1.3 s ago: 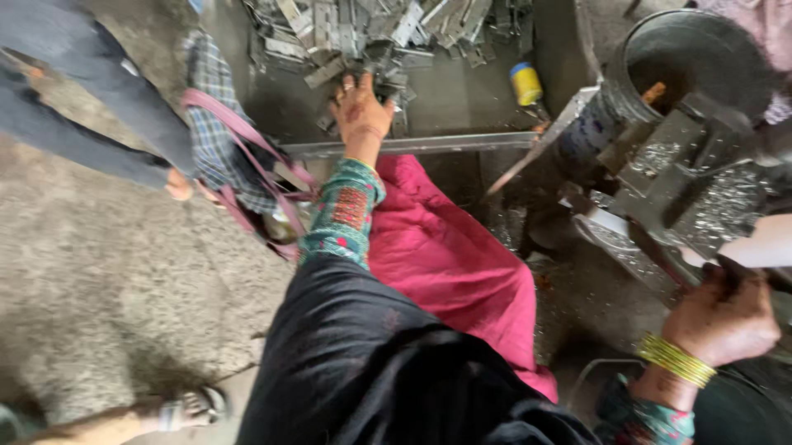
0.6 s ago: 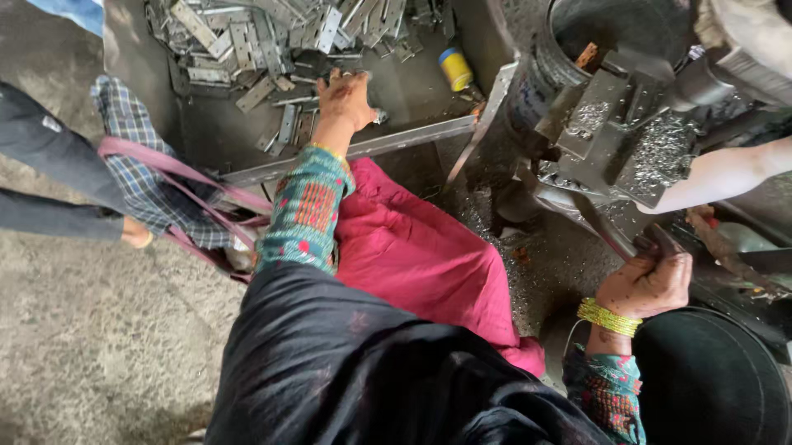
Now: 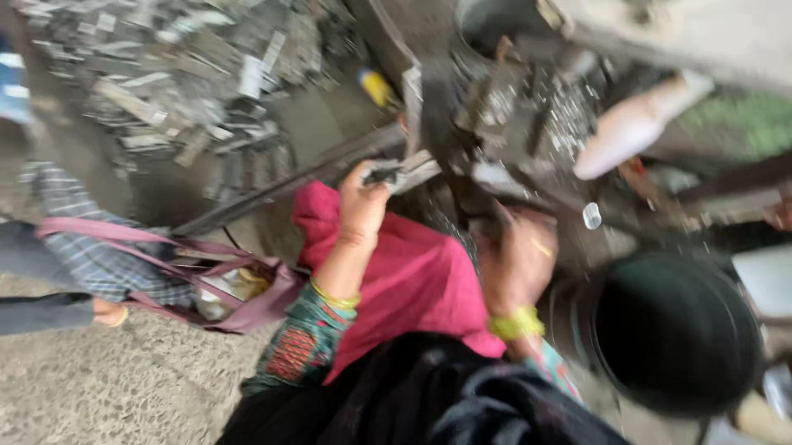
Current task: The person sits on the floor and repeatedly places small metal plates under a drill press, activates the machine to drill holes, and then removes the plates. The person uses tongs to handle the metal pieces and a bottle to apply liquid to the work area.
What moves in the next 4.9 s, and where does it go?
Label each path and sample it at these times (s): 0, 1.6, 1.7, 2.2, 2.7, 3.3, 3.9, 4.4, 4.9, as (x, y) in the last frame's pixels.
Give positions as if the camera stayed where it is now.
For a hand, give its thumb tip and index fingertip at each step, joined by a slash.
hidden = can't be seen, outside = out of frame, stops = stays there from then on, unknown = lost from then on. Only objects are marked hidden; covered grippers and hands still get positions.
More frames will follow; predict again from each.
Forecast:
bent metal lever handle: (544, 198) (520, 226) (519, 227) (509, 238) (512, 237) (505, 246) (513, 234) (520, 215) (531, 215)
steel hinge plates: (406, 171) (521, 114) (520, 111) (525, 96) (529, 83) (518, 82) (522, 72) (517, 83) (527, 114)
left hand: (390, 178)/(391, 165) (526, 134)/(533, 121) (511, 130)/(511, 116) (488, 111)/(480, 111) (492, 100)/(490, 92) (519, 128)/(521, 110) (522, 113)/(517, 105) (515, 142)/(516, 121) (531, 142)/(531, 131)
right hand: (491, 241)/(503, 213) (519, 248)/(534, 236) (517, 248)/(534, 233) (508, 263)/(523, 265) (506, 261)/(522, 267) (503, 270)/(517, 270) (507, 265)/(520, 266) (535, 231)/(562, 215) (549, 207)/(562, 201)

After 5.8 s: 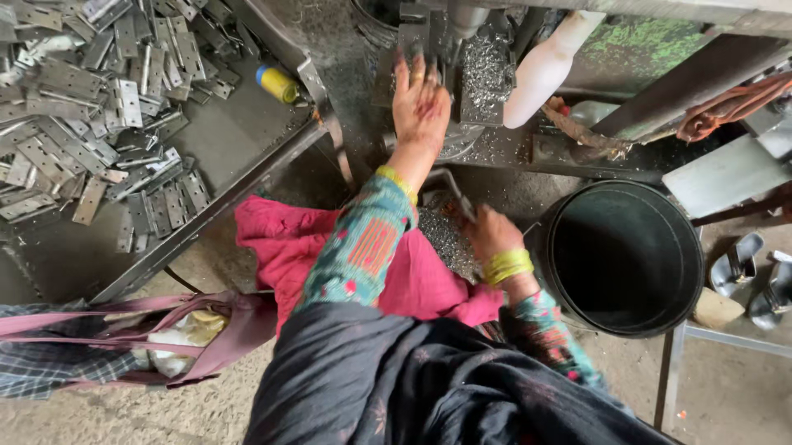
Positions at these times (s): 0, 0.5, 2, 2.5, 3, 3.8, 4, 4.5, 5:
bent metal lever handle: (460, 199) (463, 198) (467, 195) (464, 207) (467, 157) (455, 185) (486, 215) (486, 215) (469, 199)
steel hinge plates: (434, 52) (431, 39) (431, 37) (415, 42) (182, 161) hidden hidden hidden hidden
steel hinge plates: hidden hidden hidden hidden hidden (270, 121) (314, 134) (416, 162) (436, 94)
left hand: (433, 89)/(429, 66) (433, 79)/(427, 54) (451, 64)/(453, 38) (426, 78)/(421, 38) (194, 164)/(135, 142) (263, 119)/(263, 101) (310, 142)/(308, 121) (421, 166)/(421, 154) (435, 122)/(430, 110)
right hand: (465, 224)/(480, 219) (465, 223)/(482, 220) (467, 215)/(486, 215) (470, 226)/(485, 223) (506, 130)/(517, 121) (444, 208)/(450, 195) (397, 206)/(397, 179) (434, 184)/(435, 161) (469, 216)/(487, 198)

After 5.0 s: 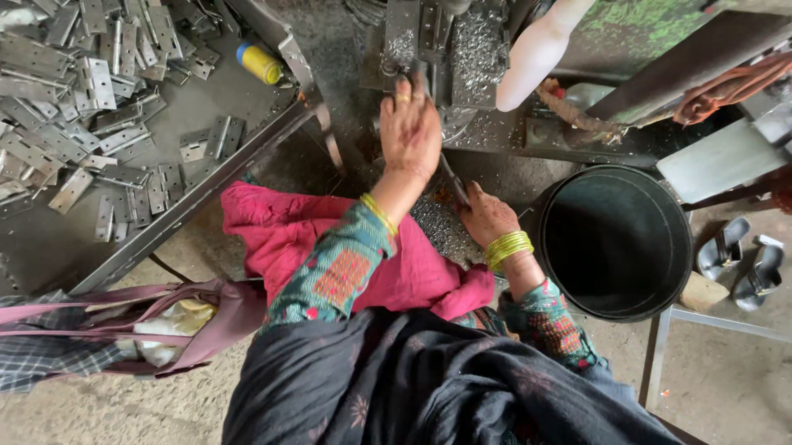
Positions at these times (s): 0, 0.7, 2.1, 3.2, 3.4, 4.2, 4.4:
bent metal lever handle: (457, 184) (452, 189) (456, 186) (461, 166) (461, 167) (455, 182) (451, 197)
steel hinge plates: (422, 74) (426, 48) (427, 20) (422, 86) (428, 60) (428, 48) (424, 51)
left hand: (422, 104)/(416, 92) (407, 59)/(412, 64) (429, 59)/(426, 45) (419, 114)/(424, 91) (436, 100)/(437, 71) (433, 81)/(424, 65) (430, 79)/(426, 63)
right hand: (457, 201)/(475, 182) (456, 211)/(470, 209) (454, 210)/(471, 213) (476, 156)/(494, 136) (477, 156)/(491, 141) (454, 206)/(472, 196) (449, 221)/(463, 213)

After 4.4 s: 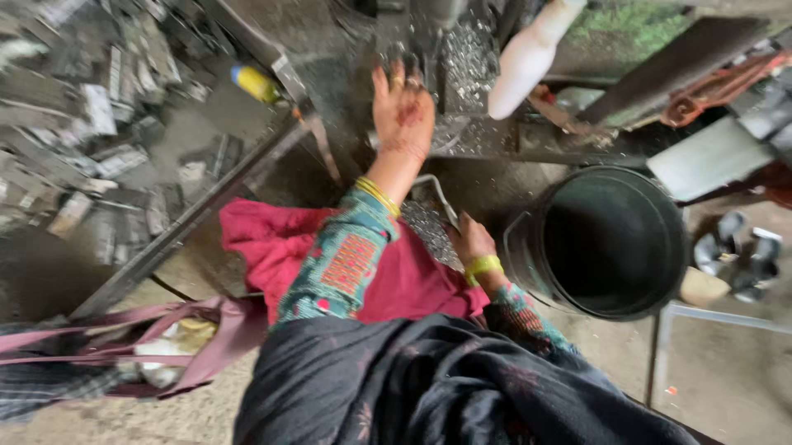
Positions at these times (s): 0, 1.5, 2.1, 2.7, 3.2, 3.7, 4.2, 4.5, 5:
bent metal lever handle: (447, 205) (453, 169) (450, 173) (449, 186) (445, 205) (447, 207) (448, 202) (451, 172) (453, 177)
steel hinge plates: (413, 64) (206, 132) hidden hidden hidden hidden hidden hidden hidden
steel hinge plates: hidden hidden (240, 135) (414, 81) (412, 67) (416, 63) (416, 40) (411, 102) (427, 106)
left hand: (420, 91)/(416, 76) (228, 131)/(200, 121) (244, 131)/(230, 119) (415, 109)/(413, 84) (410, 93)/(403, 70) (423, 93)/(420, 77) (422, 70)/(418, 47) (412, 133)/(418, 109) (435, 127)/(435, 93)
right hand: (447, 229)/(459, 220) (467, 160)/(484, 148) (460, 189)/(478, 173) (452, 205)/(467, 180) (440, 224)/(455, 224) (446, 231)/(459, 226) (447, 222)/(468, 206) (466, 172)/(489, 141) (468, 173)/(481, 151)

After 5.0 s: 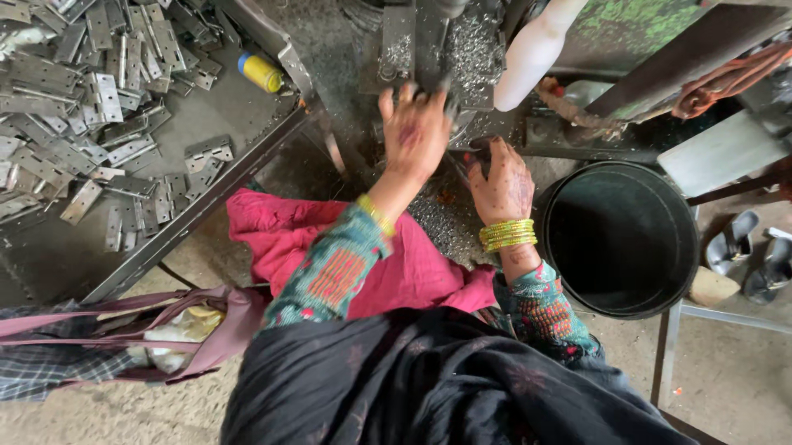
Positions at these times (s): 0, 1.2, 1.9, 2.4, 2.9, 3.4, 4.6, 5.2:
bent metal lever handle: (458, 168) (455, 188) (460, 185) (462, 185) (462, 163) (457, 168) (457, 182) (452, 201)
steel hinge plates: (433, 96) (427, 39) (422, 24) (350, 89) hidden hidden hidden hidden
steel hinge plates: hidden hidden hidden hidden hidden (272, 100) (426, 39) (423, 25)
left hand: (441, 117)/(442, 83) (429, 66)/(420, 46) (411, 35)/outside (375, 116)/(365, 80) (216, 147)/(196, 128) (267, 114)/(264, 108) (429, 68)/(427, 48) (422, 57)/(419, 44)
right hand: (473, 164)/(487, 142) (455, 214)/(476, 211) (464, 211)/(476, 210) (471, 208)/(493, 201) (479, 163)/(492, 150) (472, 180)/(484, 172) (457, 207)/(474, 198) (449, 220)/(463, 212)

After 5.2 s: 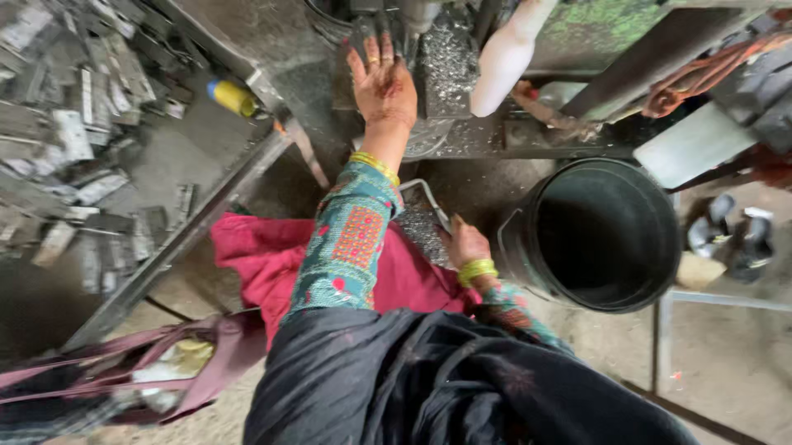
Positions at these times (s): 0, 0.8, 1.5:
bent metal lever handle: (437, 209) (435, 179) (438, 197)
steel hinge plates: (394, 37) (401, 76) (391, 59)
left hand: (395, 69)/(391, 56) (408, 108)/(407, 111) (357, 45)/(354, 16)
right hand: (435, 227)/(448, 218) (449, 185)/(465, 161) (443, 218)/(459, 208)

